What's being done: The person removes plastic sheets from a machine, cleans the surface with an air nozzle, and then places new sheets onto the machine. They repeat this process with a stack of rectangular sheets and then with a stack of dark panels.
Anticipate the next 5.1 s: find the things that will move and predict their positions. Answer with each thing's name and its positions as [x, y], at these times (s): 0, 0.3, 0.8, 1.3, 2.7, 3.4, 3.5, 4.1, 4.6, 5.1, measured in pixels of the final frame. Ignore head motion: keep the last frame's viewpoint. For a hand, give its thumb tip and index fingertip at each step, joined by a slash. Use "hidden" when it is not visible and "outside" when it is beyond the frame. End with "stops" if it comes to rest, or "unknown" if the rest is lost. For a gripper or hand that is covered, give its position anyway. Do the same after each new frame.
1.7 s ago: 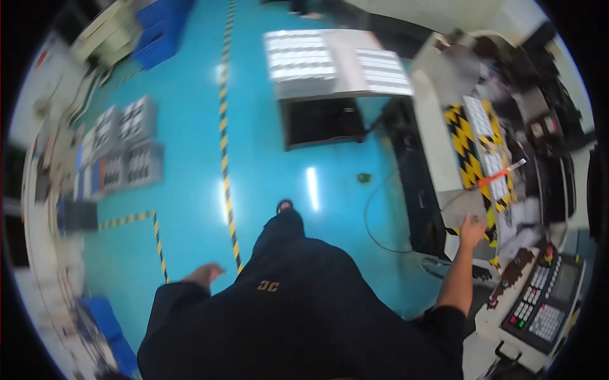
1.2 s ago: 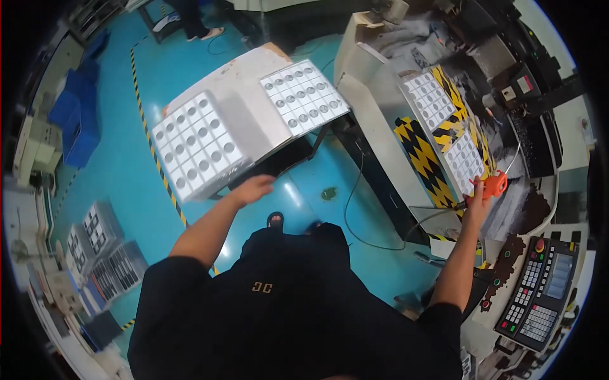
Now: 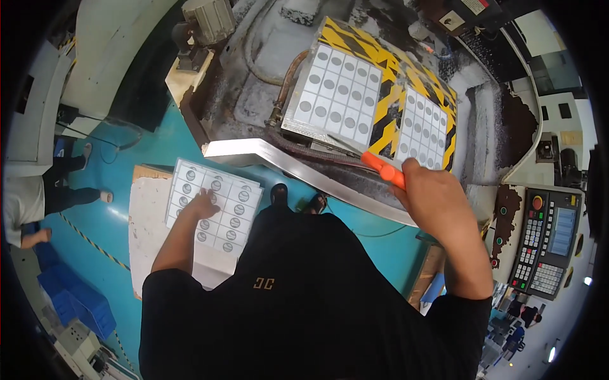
orange air blow gun: [384, 170] [409, 169] [402, 172] [343, 129] [381, 182] [456, 200] [462, 200] [431, 165] [444, 135] [463, 176]
left hand: [217, 209]/[209, 190] [215, 211]/[208, 190] [218, 213]/[208, 190] [219, 213]/[208, 190] [213, 215]/[208, 192] [212, 216]/[205, 191] [212, 216]/[205, 191] [233, 223]/[218, 198] [245, 234]/[226, 210] [248, 230]/[229, 206]
right hand: [399, 194]/[416, 184] [420, 189]/[435, 178] [410, 176]/[423, 171] [361, 137]/[373, 136] [384, 205]/[399, 195] [452, 218]/[462, 213] [458, 216]/[467, 213] [427, 179]/[435, 180] [429, 147]/[435, 148] [450, 182]/[457, 182]

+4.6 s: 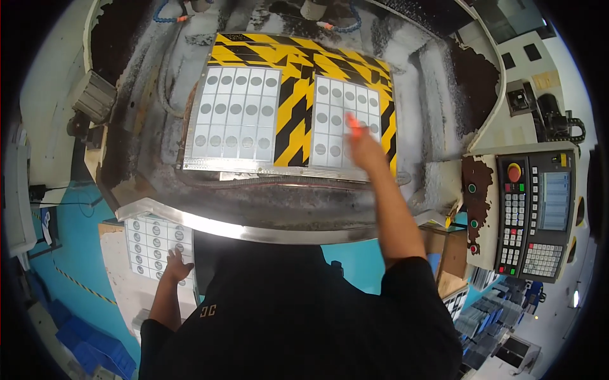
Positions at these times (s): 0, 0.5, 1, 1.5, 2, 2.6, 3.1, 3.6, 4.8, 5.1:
orange air blow gun: [354, 125] [395, 168] [377, 164] [432, 222] [432, 222] [432, 222] [432, 222] [432, 222] [241, 303] [308, 156]
white plastic sheet with circles: [234, 113] [234, 113] [234, 113] [234, 113] [234, 113] [237, 113] [243, 105] [164, 190] [149, 350] [149, 350]
white plastic sheet with circles: [344, 122] [344, 122] [344, 122] [344, 122] [344, 122] [348, 125] [352, 117] [182, 173] hidden hidden
left hand: [193, 265]/[174, 245] [193, 262]/[174, 242] [191, 248]/[182, 223] [196, 259]/[201, 239] [192, 150]/[192, 145] [193, 145]/[191, 148] [216, 113]/[223, 99] [151, 246]/[144, 217] [177, 255]/[177, 252] [193, 252]/[165, 238]
right hand: [350, 141]/[363, 139] [389, 174]/[401, 171] [366, 173]/[379, 173] [461, 199]/[471, 198] [429, 138]/[432, 138] [370, 154]/[375, 162] [389, 145]/[386, 138] [278, 192]/[272, 172] [246, 319]/[250, 302] [307, 171]/[326, 162]

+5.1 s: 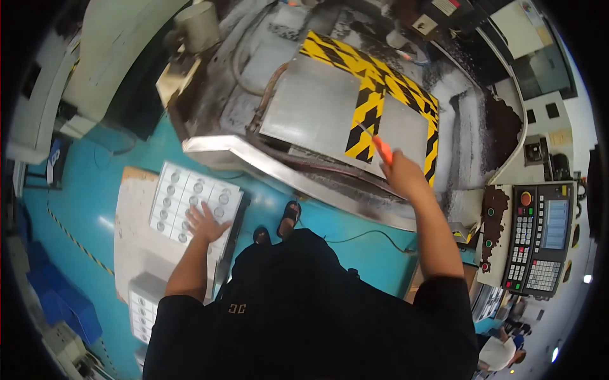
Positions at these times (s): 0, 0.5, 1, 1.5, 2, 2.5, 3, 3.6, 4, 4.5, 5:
orange air blow gun: [383, 150] [326, 91] [368, 186] [413, 185] [426, 181] [394, 108] [434, 169] [416, 192] [458, 233] stops
white plastic sheet with circles: [195, 205] [195, 205] [195, 205] [195, 205] [195, 205] [195, 205] [195, 205] [195, 205] [195, 206] [191, 212] [228, 147]
right hand: [383, 161]/[396, 158] [325, 104]/[335, 109] [376, 197]/[386, 196] [419, 194]/[425, 199] [428, 190]/[434, 194] [380, 119]/[384, 131] [427, 172]/[429, 182] [410, 206]/[409, 206] [390, 229]/[388, 230] [229, 197]/[237, 202] [295, 185]/[277, 161]

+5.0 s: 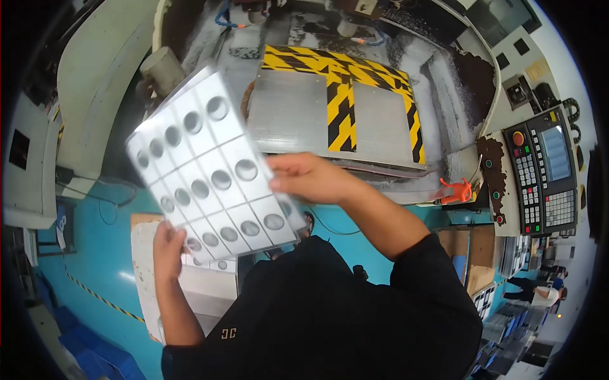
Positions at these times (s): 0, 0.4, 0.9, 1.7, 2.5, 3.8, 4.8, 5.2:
white plastic sheet with circles: [211, 171] [275, 121] [285, 122] [289, 110] stops
white plastic sheet with circles: [290, 211] [374, 107] [380, 127] [379, 117] stops
left hand: [182, 234]/[178, 223] [215, 143]/[219, 139] [247, 120]/[249, 120] [246, 139]/[258, 116] stops
right hand: [274, 187]/[254, 170] [407, 121]/[404, 117] [410, 133]/[414, 131] [323, 132]/[323, 131] [325, 134]/[325, 133] stops

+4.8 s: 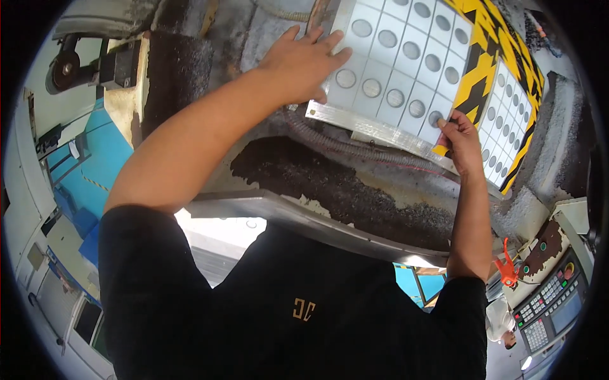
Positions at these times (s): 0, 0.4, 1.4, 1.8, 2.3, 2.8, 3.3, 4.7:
white plastic sheet with circles: [402, 59] [401, 58] [402, 54] [401, 59] [389, 77] [390, 79] [400, 66] [400, 66]
white plastic sheet with circles: [503, 125] [503, 125] [503, 125] [503, 125] [503, 125] [503, 125] [503, 125] [493, 138]
left hand: [317, 91]/[346, 51] [317, 94]/[346, 48] [314, 95]/[348, 48] [316, 100]/[349, 53] [307, 86]/[352, 49] [310, 82]/[351, 48] [319, 38]/[319, 26] [454, 145]/[472, 128]
right hand: [441, 120]/[440, 114] [437, 123]/[437, 116] [437, 121]/[437, 116] [439, 124]/[440, 120] [432, 121]/[452, 98] [431, 120]/[451, 98] [542, 238]/[556, 201] [507, 163]/[507, 158]

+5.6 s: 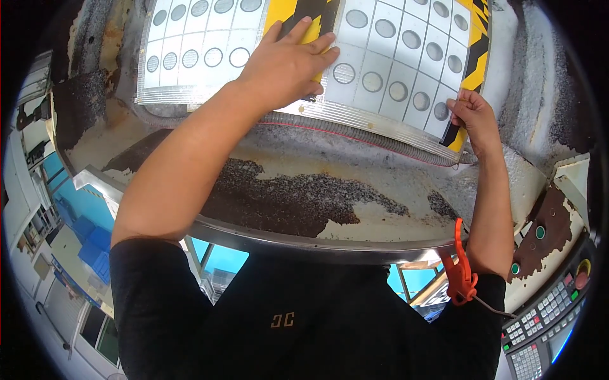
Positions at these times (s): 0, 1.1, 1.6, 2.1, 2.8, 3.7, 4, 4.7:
white plastic sheet with circles: [400, 60] [404, 45] stops

